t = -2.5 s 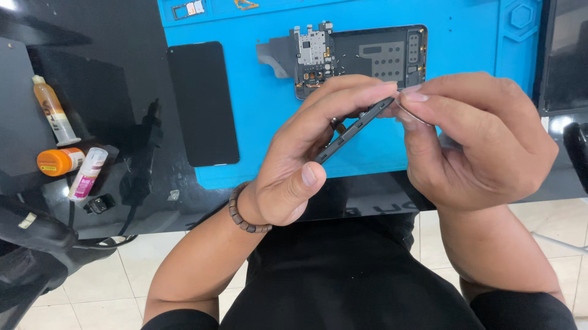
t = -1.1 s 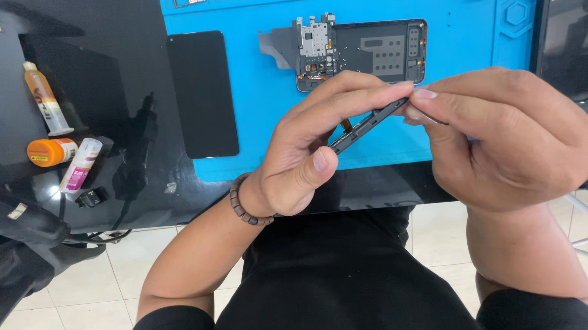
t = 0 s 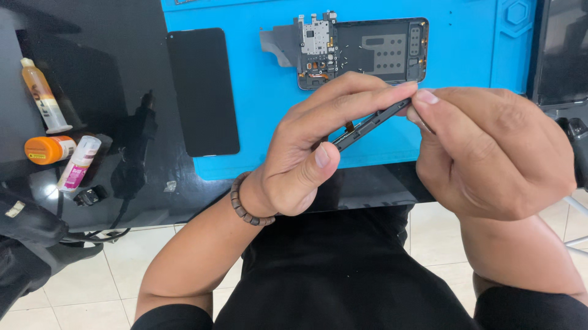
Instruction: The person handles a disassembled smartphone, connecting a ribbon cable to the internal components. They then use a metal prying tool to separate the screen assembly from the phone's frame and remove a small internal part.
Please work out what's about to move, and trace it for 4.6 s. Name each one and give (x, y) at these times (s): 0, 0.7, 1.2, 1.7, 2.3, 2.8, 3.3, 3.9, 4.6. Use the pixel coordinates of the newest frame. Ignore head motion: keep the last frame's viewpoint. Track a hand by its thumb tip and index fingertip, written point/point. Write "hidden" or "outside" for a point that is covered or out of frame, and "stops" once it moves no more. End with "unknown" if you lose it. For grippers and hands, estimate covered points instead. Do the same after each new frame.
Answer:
black phone frame with screen and orange ribbon cable: (369, 126) (372, 132) (371, 132) (378, 143) (380, 140) (378, 146) (383, 139) (386, 137) (380, 135)
thin metal prying tool: (423, 118) (437, 118) (433, 123) (444, 127) (442, 135) (437, 149) (439, 144) (440, 141) (437, 137)
left hand: (329, 150)/(403, 91) (327, 152)/(405, 102) (328, 153)/(409, 100) (328, 157)/(416, 114) (347, 153)/(385, 128) (394, 163)/(401, 163) (414, 156)/(413, 153) (407, 149)/(413, 152) (387, 132)/(409, 148)
right hand: (439, 102)/(422, 102) (431, 107)/(426, 104) (447, 105)/(431, 106) (441, 136)/(428, 115) (438, 142)/(433, 119) (431, 151)/(429, 138) (432, 135)/(432, 131) (440, 138)/(440, 130) (444, 133)/(448, 134)

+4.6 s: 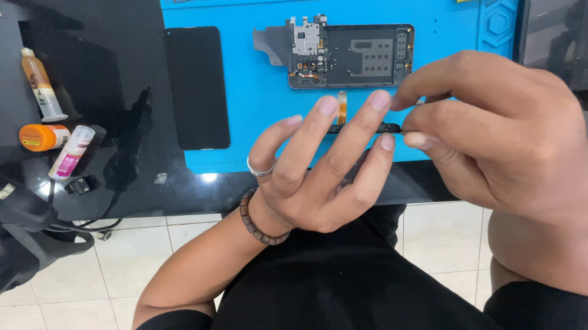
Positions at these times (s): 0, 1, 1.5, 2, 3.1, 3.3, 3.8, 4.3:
black phone frame with screen and orange ribbon cable: (356, 128) (357, 129) (363, 129) (368, 129) (370, 130) (377, 129) (396, 130) (394, 131)
left hand: (362, 125)/(382, 140) (377, 132)/(390, 144) (377, 137)/(389, 141) (383, 141)/(388, 143) (371, 137)/(386, 140) (375, 141)/(385, 140) (383, 142)/(385, 133) (387, 141)/(387, 133)
right hand: (415, 127)/(422, 130) (413, 125)/(413, 137) (417, 132)/(408, 133) (422, 130)/(404, 138) (420, 132)/(404, 136) (418, 128)/(406, 143) (409, 131)/(397, 140) (400, 130)/(393, 140)

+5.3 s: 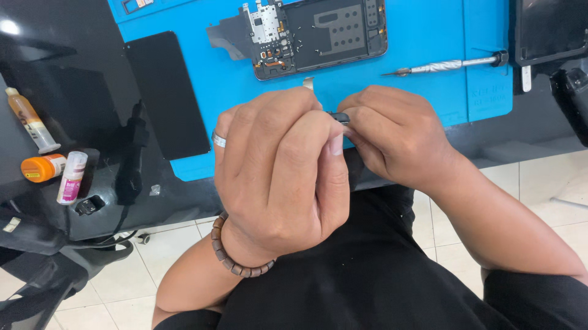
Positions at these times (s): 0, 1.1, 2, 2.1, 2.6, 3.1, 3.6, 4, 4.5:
black phone frame with screen and orange ribbon cable: (334, 117) (332, 124) (326, 134) (324, 135) (318, 139) (313, 139) (299, 146) stops
thin metal prying tool: hidden hidden (379, 128) (386, 139) (382, 152) (369, 151) (358, 160) stops
left hand: (322, 133)/(330, 124) (330, 139)/(332, 135) (324, 152)/(331, 147) (321, 152)/(329, 151) (324, 161)/(327, 150) (319, 166)/(319, 150) (296, 167)/(309, 152) (286, 175)/(303, 153) (273, 179)/(289, 154)
right hand: (346, 126)/(355, 129) (342, 122)/(348, 128) (380, 118)/(359, 115) (390, 125)/(365, 120) (381, 134)/(374, 137) (363, 143)/(360, 134) (357, 160)/(354, 143) (353, 166)/(351, 146) (350, 162)/(352, 147)

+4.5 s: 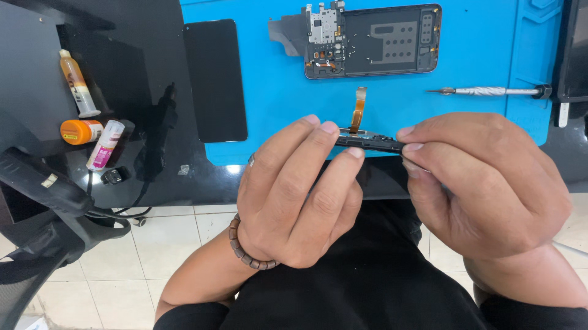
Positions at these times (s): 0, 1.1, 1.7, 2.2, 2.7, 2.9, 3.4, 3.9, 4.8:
black phone frame with screen and orange ribbon cable: (362, 141) (356, 144) (356, 145) (353, 147) (352, 147) (351, 146) (349, 148) (349, 149) (357, 150)
left hand: (340, 169)/(354, 149) (323, 167)/(331, 150) (318, 170)/(325, 151) (305, 166)/(317, 153) (298, 166)/(315, 154) (296, 166)/(313, 154) (291, 162)/(305, 155) (287, 160)/(302, 156) (303, 161)/(310, 156)
right hand: (413, 164)/(411, 151) (415, 156)/(413, 153) (410, 160)/(415, 152) (410, 163)/(414, 154) (413, 158)/(412, 154) (412, 160)/(413, 153) (412, 163)/(412, 149) (415, 162)/(414, 152) (425, 162)/(420, 150)

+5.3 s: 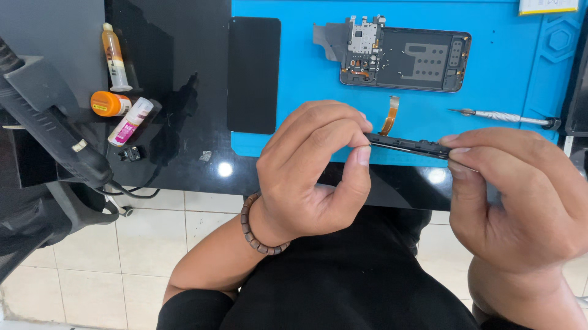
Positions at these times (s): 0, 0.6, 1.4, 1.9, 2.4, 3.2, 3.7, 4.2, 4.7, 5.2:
black phone frame with screen and orange ribbon cable: (406, 146) (400, 151) (370, 145) (382, 138) (400, 132) (400, 127) (402, 125) (402, 124) (401, 124) (391, 125)
thin metal prying tool: (463, 166) (446, 171) (400, 160) (469, 162) (471, 160) (451, 152) (452, 152) (455, 150) (454, 150) (450, 151)
left hand: (356, 145)/(363, 147) (360, 152)/(363, 151) (372, 158)/(368, 103) (389, 133)/(431, 123) (419, 136)/(460, 121) (440, 148)/(441, 148) (444, 160)/(447, 150) (447, 160)/(447, 149) (436, 149)/(432, 149) (410, 151)/(419, 145)
right hand: (462, 158)/(459, 154) (448, 163)/(446, 156) (399, 143)/(401, 150) (460, 151)/(467, 157) (475, 151)/(478, 159) (453, 150)/(459, 152) (454, 150)/(459, 153) (458, 149)/(462, 152) (459, 149)/(460, 153) (449, 149)/(457, 153)

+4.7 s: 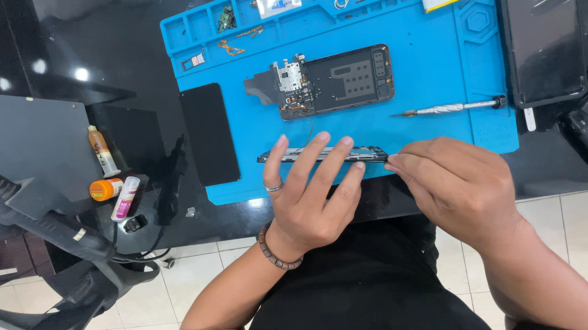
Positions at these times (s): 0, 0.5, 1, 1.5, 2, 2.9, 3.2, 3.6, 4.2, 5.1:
black phone frame with screen and orange ribbon cable: (322, 155) (322, 155) (320, 154) (317, 155) (316, 155) (308, 155) (306, 156) (302, 157) (291, 158) (271, 162)
thin metal prying tool: (389, 162) (389, 162) (386, 163) (368, 162) (357, 163) (341, 162) (335, 163) (326, 161) (312, 162) (294, 165)
left hand: (358, 171)/(360, 170) (347, 173)/(350, 166) (332, 169)/(340, 167) (330, 171)/(337, 166) (327, 169)/(331, 168) (310, 173)/(318, 166) (309, 172)/(316, 167) (302, 172)/(307, 166) (287, 170)/(292, 164) (270, 174)/(273, 168)
right hand: (393, 160)/(395, 163) (388, 161)/(396, 163) (390, 158)/(399, 166) (371, 158)/(374, 159) (361, 161)/(365, 159) (343, 163)/(345, 156) (337, 166)/(341, 159) (328, 164)/(332, 158) (312, 164)/(319, 159) (295, 171)/(302, 163)

